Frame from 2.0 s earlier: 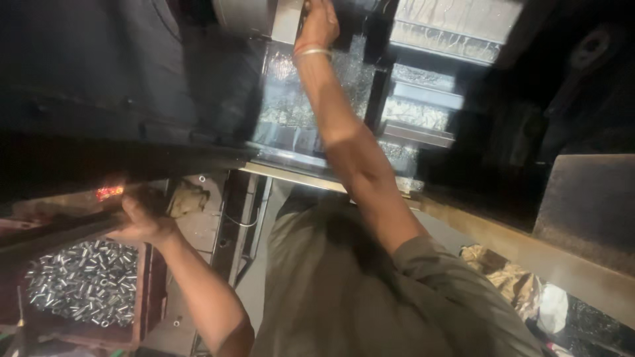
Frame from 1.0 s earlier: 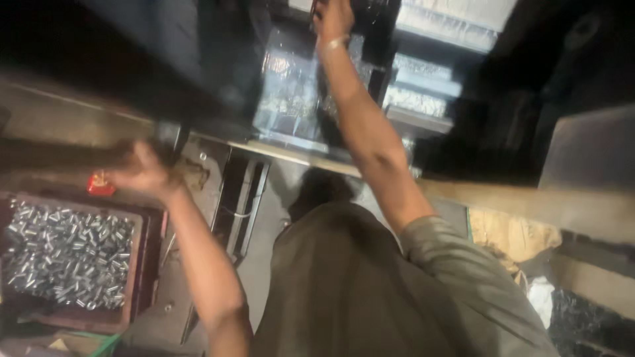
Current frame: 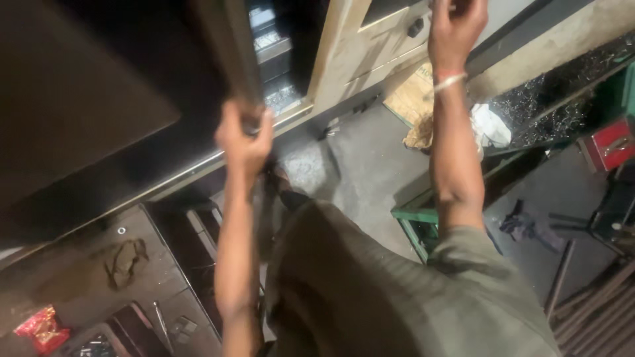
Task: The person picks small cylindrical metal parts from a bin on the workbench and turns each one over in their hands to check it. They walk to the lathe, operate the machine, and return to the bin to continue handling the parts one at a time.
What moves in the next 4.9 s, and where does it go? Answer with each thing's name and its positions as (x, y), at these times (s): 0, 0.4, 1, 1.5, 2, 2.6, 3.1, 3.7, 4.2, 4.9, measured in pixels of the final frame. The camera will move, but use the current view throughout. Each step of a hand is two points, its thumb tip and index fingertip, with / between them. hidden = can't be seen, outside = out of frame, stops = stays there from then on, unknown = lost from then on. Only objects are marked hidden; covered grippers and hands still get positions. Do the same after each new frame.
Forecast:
sliding lathe door: (109, 99) (147, 83) (168, 79) stops
small cylindrical metal part: (121, 230) (121, 230) (121, 230) (141, 272) (165, 322) outside outside outside outside outside
thin metal gauge rod: (163, 325) (163, 325) (163, 325) (163, 325) (163, 325) (157, 338) (151, 352) outside outside outside
left hand: (267, 112)/(252, 108) (333, 83)/(324, 68) (241, 174)/(237, 166) (111, 234)/(99, 226) (163, 322)/(159, 319) outside outside outside outside outside
right hand: outside (419, 61)/(424, 44) (327, 206)/(337, 210) (241, 213)/(242, 208) (200, 280)/(200, 276) (185, 293)/(184, 295) (167, 326)/(159, 329) outside outside (209, 355)/(216, 351)

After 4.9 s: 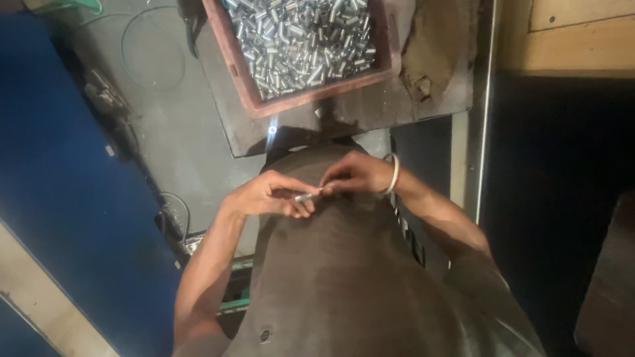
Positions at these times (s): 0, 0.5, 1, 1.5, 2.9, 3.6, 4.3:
small cylindrical metal part: (302, 198) (223, 269) (279, 191) (285, 179) (300, 152) (257, 154) (271, 205)
thin metal gauge rod: (322, 189) (402, 149) (356, 197) (346, 201) hidden hidden hidden
small metal gauge block: (321, 114) (321, 114) (321, 114) hidden (307, 144) (333, 115) (328, 108)
left hand: (293, 208)/(310, 196) (235, 259)/(238, 268) (280, 203)/(280, 189) (294, 185)/(292, 174) (298, 161)/(293, 128) (265, 157)/(261, 144) (283, 221)/(276, 193)
right hand: (329, 192)/(323, 188) (399, 161)/(389, 156) (353, 212)/(349, 201) (332, 206)/(334, 197) (311, 163)/(314, 138) (332, 117)/(333, 106) (339, 94)/(339, 88)

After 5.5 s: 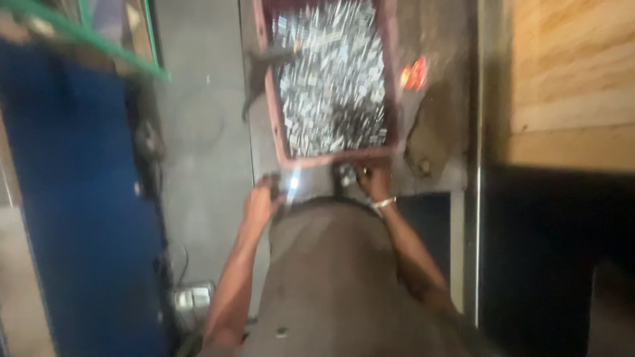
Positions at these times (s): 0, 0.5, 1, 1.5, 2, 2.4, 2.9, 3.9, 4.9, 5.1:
small cylindrical metal part: (295, 182) (297, 194) (273, 169) (297, 167) (315, 164) (315, 151) (283, 129) (246, 133) (313, 195) (310, 194)
thin metal gauge rod: hidden hidden (343, 199) (314, 188) (324, 180) (324, 167) (345, 189) (351, 221) hidden hidden
small metal gauge block: (346, 176) (346, 176) (346, 176) (346, 176) (346, 176) (346, 176) (346, 176) (346, 176) (323, 197) (320, 198)
left hand: (284, 196)/(277, 175) (296, 198)/(299, 188) (271, 172)/(270, 160) (289, 167)/(294, 160) (310, 167)/(309, 156) (307, 150)/(308, 146) (274, 132)/(279, 128) (241, 136)/(246, 135) (310, 201)/(309, 181) (306, 201)/(306, 180)
right hand: (356, 164)/(357, 158) (356, 173)/(357, 163) (340, 208)/(332, 191) (321, 195)/(309, 187) (325, 181)/(315, 185) (329, 171)/(316, 175) (340, 192)/(342, 188) (344, 215)/(345, 212) (333, 206)/(339, 189) (328, 208)/(335, 192)

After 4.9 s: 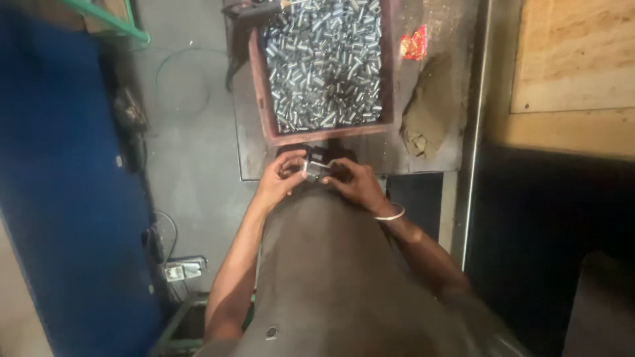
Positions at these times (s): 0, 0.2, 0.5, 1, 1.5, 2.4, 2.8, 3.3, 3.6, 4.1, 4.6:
small cylindrical metal part: (306, 170) (302, 168) (308, 176) (296, 152) (305, 182) (301, 173) (310, 131) (288, 105) (297, 112) stops
small metal gauge block: (316, 172) (314, 172) (318, 174) (332, 168) (326, 146) stops
left hand: (303, 176)/(301, 154) (299, 176)/(299, 154) (305, 182)/(307, 158) (299, 162)/(301, 146) (313, 196)/(304, 177) (304, 185)/(300, 162) (308, 140)/(304, 122) (293, 110)/(292, 96) (301, 112)/(302, 101) stops
right hand: (327, 180)/(333, 163) (321, 183)/(329, 167) (321, 183)/(329, 167) (336, 178)/(343, 163) (346, 147)/(348, 137) (346, 142)/(348, 135) (345, 138)/(349, 130) stops

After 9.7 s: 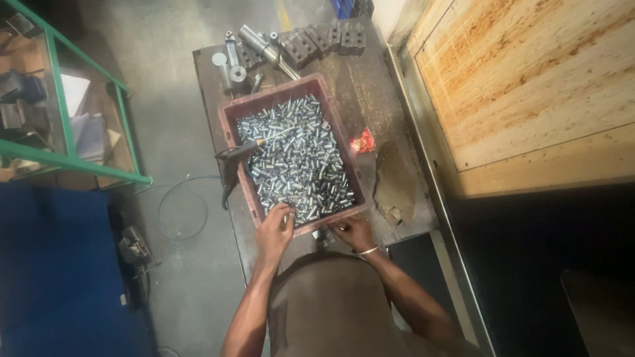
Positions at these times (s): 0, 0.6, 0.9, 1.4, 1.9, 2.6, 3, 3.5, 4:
right hand: (329, 225)/(332, 217) (330, 224)/(332, 215) (331, 224)/(331, 215) (329, 222)/(332, 214) (316, 260)/(316, 243) (298, 216)/(293, 207) stops

